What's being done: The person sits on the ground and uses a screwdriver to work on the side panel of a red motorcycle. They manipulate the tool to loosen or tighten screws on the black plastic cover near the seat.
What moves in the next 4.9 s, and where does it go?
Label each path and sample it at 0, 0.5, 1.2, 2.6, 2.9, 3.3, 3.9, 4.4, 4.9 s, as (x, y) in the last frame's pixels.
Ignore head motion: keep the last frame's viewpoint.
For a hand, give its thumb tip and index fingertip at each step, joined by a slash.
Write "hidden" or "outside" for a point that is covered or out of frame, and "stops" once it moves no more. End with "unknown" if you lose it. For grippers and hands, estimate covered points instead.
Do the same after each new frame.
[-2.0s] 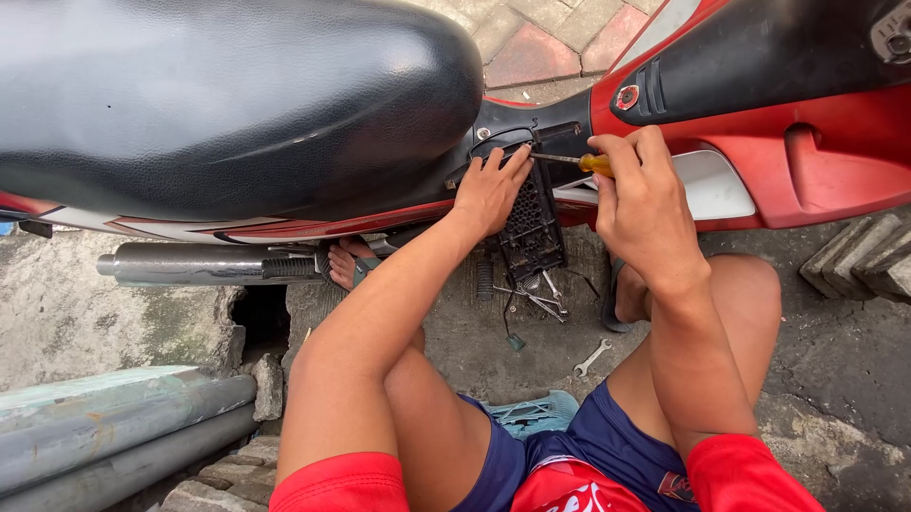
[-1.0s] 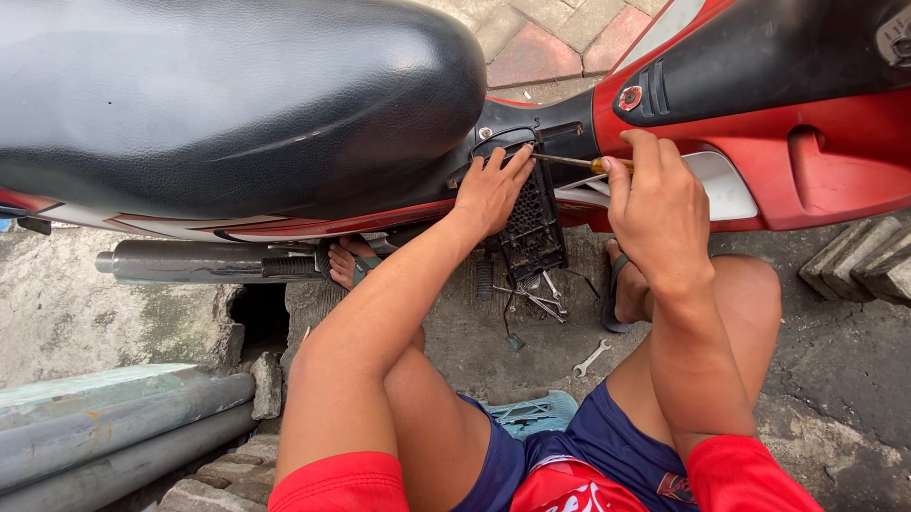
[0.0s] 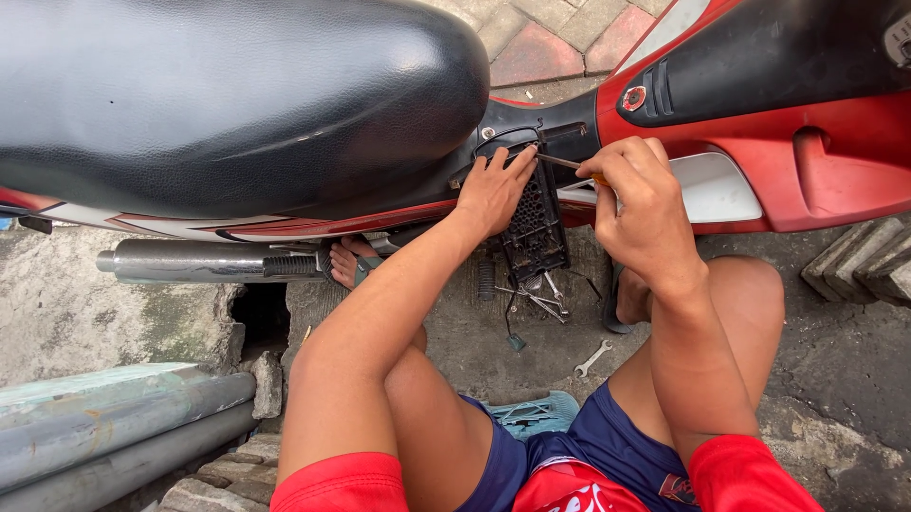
yellow-handled screwdriver: (581, 166) (579, 169) (596, 165) (597, 170) (596, 171) (594, 172) (589, 174) (594, 172) (624, 164)
right hand: (602, 175)/(580, 173) (600, 180)/(582, 183) (582, 168)/(624, 134) (606, 172)/(621, 148) (599, 182)/(613, 151) (599, 181)/(609, 157) (595, 181)/(602, 165) (604, 178)/(608, 164) (642, 165)/(657, 158)

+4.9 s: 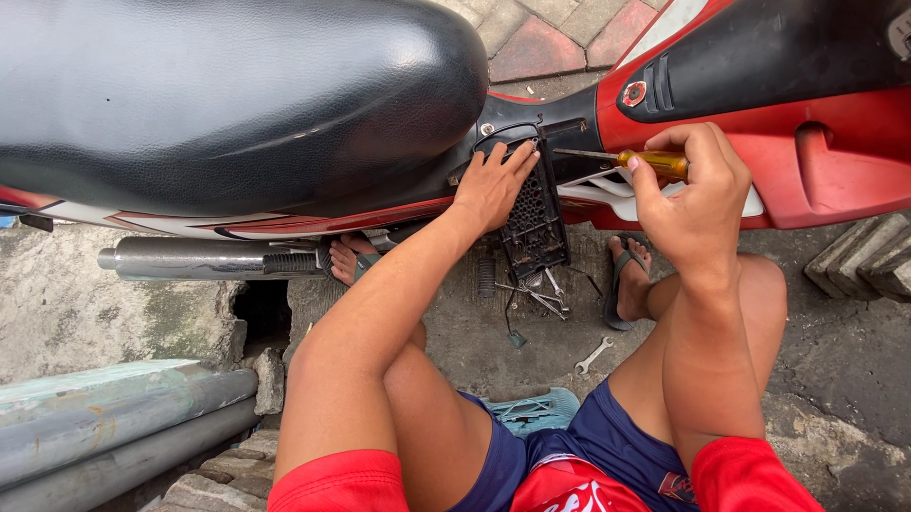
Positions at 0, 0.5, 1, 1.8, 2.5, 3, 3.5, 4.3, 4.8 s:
yellow-handled screwdriver: (625, 159) (626, 160) (639, 169) (629, 273) (619, 276) (603, 301) (603, 305) (562, 308) (560, 313)
small metal screw: (537, 146) (538, 147) (554, 161) (613, 207) (617, 229) (606, 250) (589, 264) hidden hidden
left hand: (506, 189)/(537, 152) (505, 188)/(539, 152) (514, 212)/(555, 172) (563, 274)/(617, 225) (576, 290)/(631, 242) (556, 295)/(607, 260) (538, 309)/(584, 275) (503, 279)/(514, 253) (503, 279)/(513, 252)
right hand: (644, 160)/(659, 153) (646, 160)/(660, 151) (660, 168)/(675, 163) (637, 202)/(609, 209) (623, 219)/(611, 216) (601, 244)/(589, 245) (592, 261)/(587, 259) (552, 321)/(557, 321) (558, 325)/(562, 327)

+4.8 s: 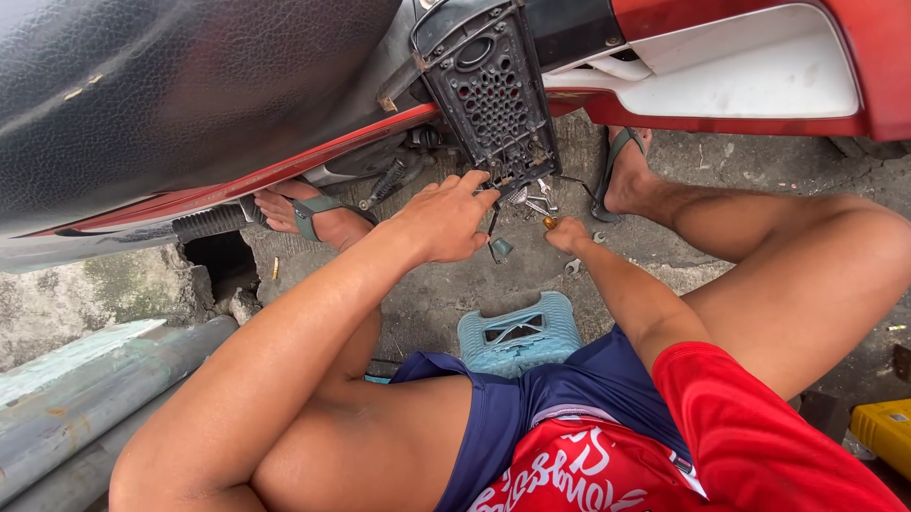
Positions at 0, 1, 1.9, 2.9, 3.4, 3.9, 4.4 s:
yellow-handled screwdriver: (549, 223) (546, 237) (604, 236) (561, 226) (551, 258) (556, 272) (545, 294)
left hand: (483, 238)/(492, 196) (455, 230)/(454, 184) (450, 196)/(458, 146) (441, 186)/(478, 141) (443, 219)/(474, 191) (485, 192)/(489, 167) (488, 185)/(493, 163)
right hand: (548, 238)/(552, 238) (532, 247)/(547, 241) (600, 242)/(606, 226) (552, 228)/(560, 216) (545, 262)/(546, 251) (552, 276)/(552, 265) (540, 300)/(543, 290)

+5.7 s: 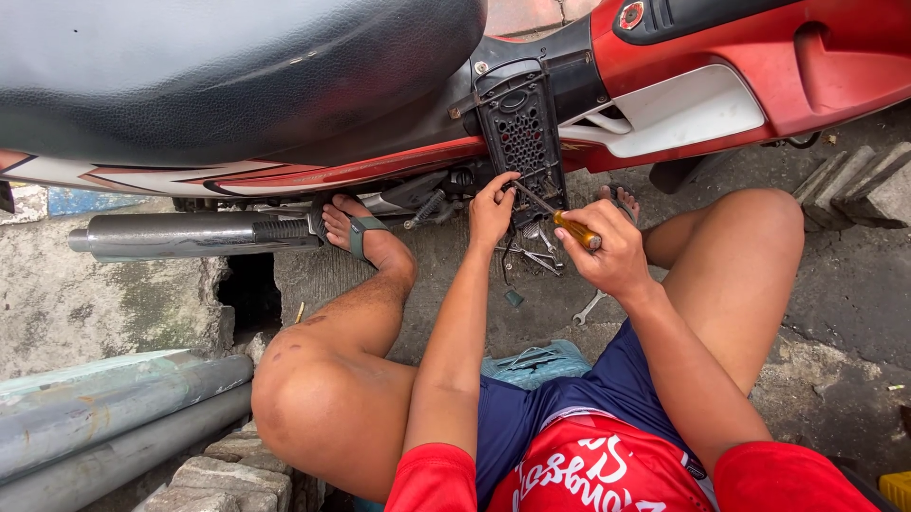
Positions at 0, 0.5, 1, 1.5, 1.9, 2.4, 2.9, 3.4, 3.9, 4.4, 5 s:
yellow-handled screwdriver: (561, 218) (559, 218) (564, 214) (570, 210) (570, 209) (568, 203) (568, 198) (570, 195) (558, 206) (561, 206) (567, 197)
right hand: (558, 225)/(559, 214) (559, 225)/(559, 215) (568, 219)/(584, 209) (587, 206)/(594, 202) (584, 206)/(583, 204) (579, 199)/(580, 188) (579, 200)/(594, 191) (583, 201)/(592, 196) (558, 224)/(564, 202) (560, 217)/(563, 198) (574, 201)/(570, 187)

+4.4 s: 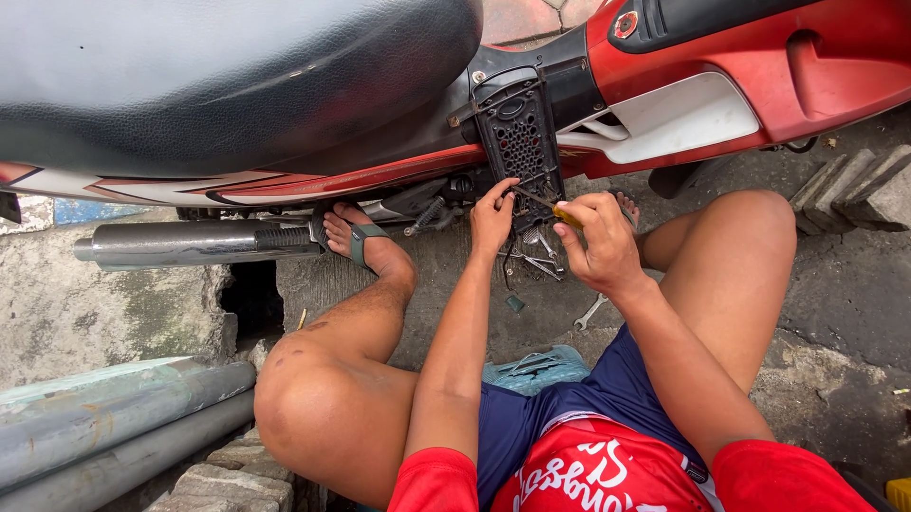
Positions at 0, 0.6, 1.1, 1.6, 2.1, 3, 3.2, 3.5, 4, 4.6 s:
yellow-handled screwdriver: (558, 212) (564, 203) (554, 200) (565, 199) (578, 191) (567, 196) (561, 205) stops
right hand: (558, 223)/(560, 204) (571, 206)/(567, 193) (562, 203)/(556, 197) (577, 204)/(572, 189) (598, 190)/(602, 176) (574, 199)/(582, 189) (562, 211)/(572, 204) (559, 214)/(576, 209) (557, 220)/(565, 220) (566, 217)/(582, 197)

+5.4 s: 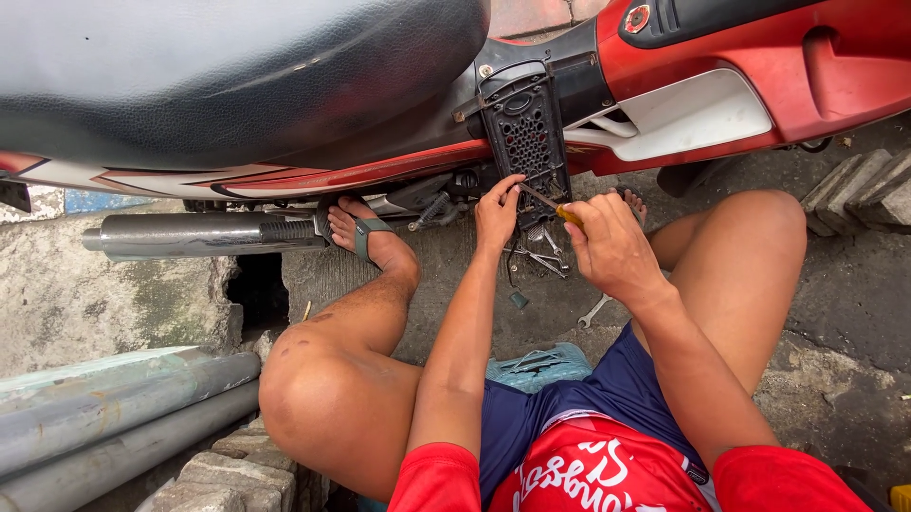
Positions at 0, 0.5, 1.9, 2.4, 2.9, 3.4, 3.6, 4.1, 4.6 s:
right hand: (566, 221)/(565, 205) (572, 214)/(596, 211) (579, 217)/(593, 204) (563, 226)/(567, 218) (567, 220)/(570, 216) (573, 221)/(577, 212) (570, 218)/(579, 210) (563, 225)/(560, 222) (567, 220)/(573, 212)

